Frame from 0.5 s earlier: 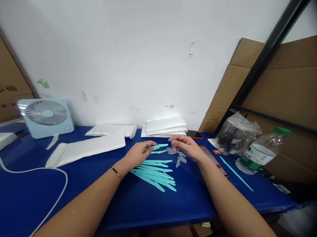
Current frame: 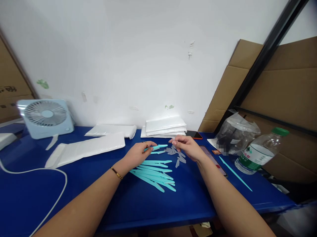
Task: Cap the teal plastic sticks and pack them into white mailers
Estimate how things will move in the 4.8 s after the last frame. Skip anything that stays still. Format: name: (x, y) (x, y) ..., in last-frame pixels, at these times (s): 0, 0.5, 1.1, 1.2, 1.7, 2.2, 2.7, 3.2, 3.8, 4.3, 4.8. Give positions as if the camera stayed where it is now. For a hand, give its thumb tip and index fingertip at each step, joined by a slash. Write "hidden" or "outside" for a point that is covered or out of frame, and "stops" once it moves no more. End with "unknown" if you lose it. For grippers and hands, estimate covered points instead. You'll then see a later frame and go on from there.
teal plastic stick: (154, 161) (154, 161) (154, 161) (154, 161) (154, 161) (154, 161) (153, 161) (150, 158) (151, 157) stops
clear plastic cap: (173, 143) (171, 145) (169, 146) (168, 147) (168, 147) (162, 148) (157, 143) stops
clear plastic cap: hidden hidden hidden hidden hidden hidden (179, 153) (175, 155) (171, 156) (169, 154) (165, 154)
left hand: (153, 148)/(156, 146) (154, 148)/(156, 147) (154, 148)/(156, 147) (154, 149)/(157, 148) (154, 149)/(157, 148) (152, 148)/(154, 148) (153, 160)/(152, 159) (149, 157)/(147, 159) (149, 155)/(148, 158) stops
right hand: (174, 142)/(172, 143) (173, 145)/(170, 142) (171, 147)/(169, 145) (170, 148)/(168, 146) (169, 148)/(167, 146) (165, 149)/(163, 147) (179, 158)/(175, 155) (176, 159)/(175, 157) (175, 157)/(173, 157) (172, 155)/(171, 155) (168, 155)/(165, 155)

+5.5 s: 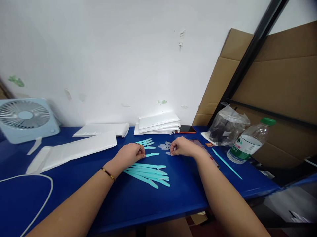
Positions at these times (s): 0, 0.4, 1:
teal plastic stick: (144, 156) (145, 156) (139, 148)
clear plastic cap: (169, 153) (160, 155) (152, 146)
left hand: (145, 155)/(142, 158) (148, 155)/(145, 157) (143, 148)/(144, 147)
right hand: (173, 155)/(172, 154) (162, 156)/(162, 155) (176, 141)/(173, 141)

